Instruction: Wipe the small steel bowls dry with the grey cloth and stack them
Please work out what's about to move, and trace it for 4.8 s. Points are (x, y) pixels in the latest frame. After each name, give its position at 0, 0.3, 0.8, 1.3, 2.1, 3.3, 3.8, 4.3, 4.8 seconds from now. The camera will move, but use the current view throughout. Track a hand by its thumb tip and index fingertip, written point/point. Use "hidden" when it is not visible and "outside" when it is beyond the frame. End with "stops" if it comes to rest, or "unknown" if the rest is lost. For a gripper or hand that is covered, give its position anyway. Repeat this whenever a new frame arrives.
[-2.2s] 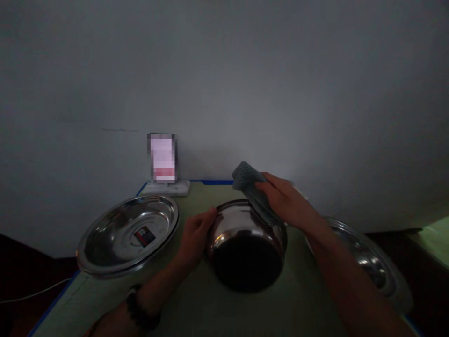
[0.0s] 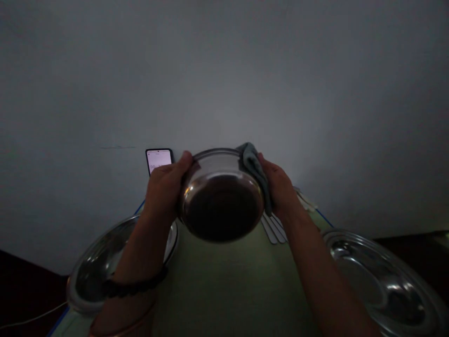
steel bowl with yellow sticker: (222, 195) (224, 174) (221, 206) (220, 187) (211, 167) (232, 189) (227, 182) (224, 213) (212, 172)
grey cloth: (255, 172) (262, 175) (246, 180) (257, 180) (241, 185) (268, 166) (269, 170) (248, 179) (249, 176)
left hand: (193, 154)/(193, 178) (185, 159)/(193, 165) (204, 164)/(204, 182) (198, 167)/(202, 176) (172, 164)/(181, 165) (195, 157)/(199, 174) (195, 158)/(200, 164) (205, 166)/(204, 183) (176, 160)/(180, 163)
right hand: (254, 155)/(239, 166) (265, 154)/(249, 161) (246, 165)/(235, 173) (254, 164)/(243, 169) (253, 170)/(235, 162) (267, 156)/(253, 163) (268, 158)/(254, 164) (251, 163)/(239, 173) (256, 166)/(240, 168)

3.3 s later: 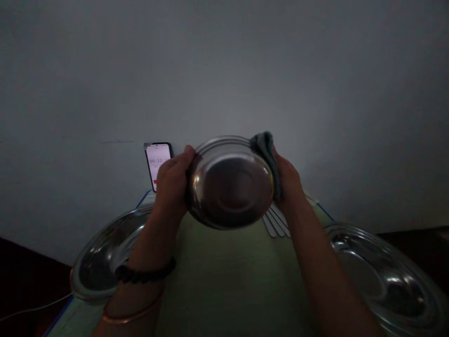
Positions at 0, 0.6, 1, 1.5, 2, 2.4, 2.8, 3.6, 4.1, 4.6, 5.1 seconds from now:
steel bowl with yellow sticker: (230, 183) (225, 175) (222, 206) (209, 165) (203, 168) (206, 165) (200, 164) (227, 182) (238, 181) (202, 170) (217, 179)
grey cloth: (267, 159) (268, 163) (246, 172) (248, 169) (205, 178) (216, 194) (214, 184) (299, 142) (235, 180) (201, 209) (243, 174)
left hand: (192, 150)/(196, 166) (193, 151)/(197, 157) (203, 159)/(202, 176) (173, 153)/(178, 156) unknown
right hand: (266, 148)/(251, 156) (267, 150)/(253, 157) (249, 156)/(238, 166) (255, 159)/(239, 161) (218, 181)/(211, 174) (236, 162)/(228, 170) (222, 200)/(209, 169) (278, 139)/(264, 125) (215, 187)/(208, 170) (185, 217)/(176, 196) (228, 187)/(224, 170)

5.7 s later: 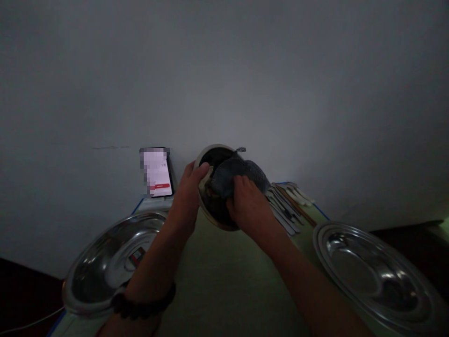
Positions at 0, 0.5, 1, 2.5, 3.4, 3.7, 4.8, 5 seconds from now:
steel bowl with yellow sticker: (222, 187) (243, 209) (224, 192) (230, 200) (231, 198) (216, 179) (195, 161) (217, 173)
grey cloth: (237, 178) (228, 201) (217, 231) (239, 173) (244, 168) (244, 173) (219, 179) (239, 173)
left hand: (210, 163)/(213, 160) (218, 170)/(233, 182) (214, 172)/(218, 167) (206, 169)/(221, 169) (223, 177)/(223, 165) (201, 160)/(204, 152) (178, 154)/(178, 143) (199, 156)/(199, 148)

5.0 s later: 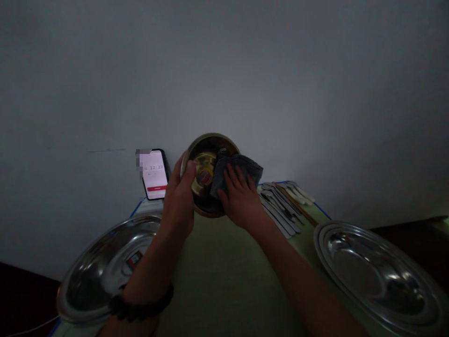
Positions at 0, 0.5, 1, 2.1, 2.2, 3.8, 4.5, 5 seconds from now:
steel bowl with yellow sticker: (212, 175) (232, 184) (203, 174) (208, 181) (207, 181) (213, 171) (212, 173) (211, 165)
grey cloth: (236, 174) (231, 179) (213, 193) (231, 175) (233, 177) (244, 178) (242, 183) (240, 181)
left hand: (192, 159)/(193, 150) (205, 163)/(216, 161) (181, 154)/(188, 150) (185, 159)/(196, 155) (184, 158)/(194, 155) (202, 183)/(196, 161) (199, 193)/(201, 170) (205, 188)/(198, 168)
right hand: (218, 191)/(223, 171) (208, 183)/(207, 163) (207, 204)/(202, 196) (236, 186)/(243, 160) (236, 187)/(244, 165) (248, 166)/(245, 167) (245, 171)/(244, 171) (246, 165)/(243, 168)

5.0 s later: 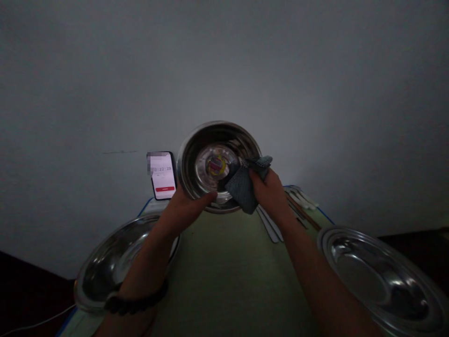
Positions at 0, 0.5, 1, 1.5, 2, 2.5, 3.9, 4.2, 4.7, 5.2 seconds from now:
steel bowl with yellow sticker: (220, 167) (226, 188) (231, 218) (227, 189) (235, 219) (230, 201) (208, 181) (239, 195) hidden hidden
grey cloth: (247, 183) (254, 179) (248, 194) (252, 182) (239, 178) (241, 185) (234, 249) stops
stack of steel bowls: (377, 278) (377, 278) (377, 278) (377, 278) (377, 278) (377, 278) (377, 278) (377, 278) (370, 270) (372, 264)
left hand: (215, 189)/(207, 170) (217, 193)/(206, 160) (221, 215)/(229, 179) (213, 206)/(219, 178) (223, 214)/(234, 191) (218, 178)/(224, 170) (199, 173)/(195, 159) (230, 183)/(227, 169) unknown
right hand: (252, 167)/(249, 170) (255, 167)/(254, 169) (251, 188)/(246, 180) (253, 173)/(252, 168) (243, 182)/(246, 165) (250, 183)/(246, 179) (239, 214)/(241, 213) (280, 205)/(279, 203) (353, 246)/(359, 233) (361, 224)/(366, 219)

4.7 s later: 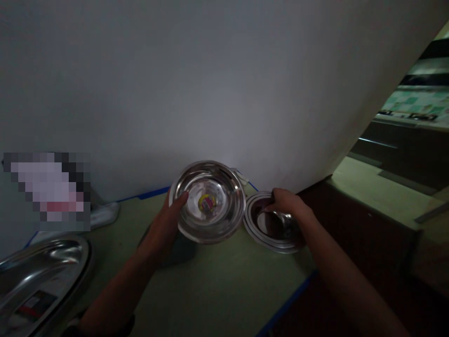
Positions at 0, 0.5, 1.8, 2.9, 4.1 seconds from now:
grey cloth: (179, 251) (179, 251) (179, 251) (169, 254) (132, 266)
stack of steel bowls: (275, 222) (266, 218) (252, 229) (265, 228) (265, 228)
shallow steel dish with dark label: (35, 288) (35, 288) (35, 288) (35, 288) (94, 217)
right hand: (268, 208)/(272, 198) (265, 191)/(269, 186) (258, 205)/(258, 201) (161, 239)/(165, 228) (145, 184)/(140, 205)

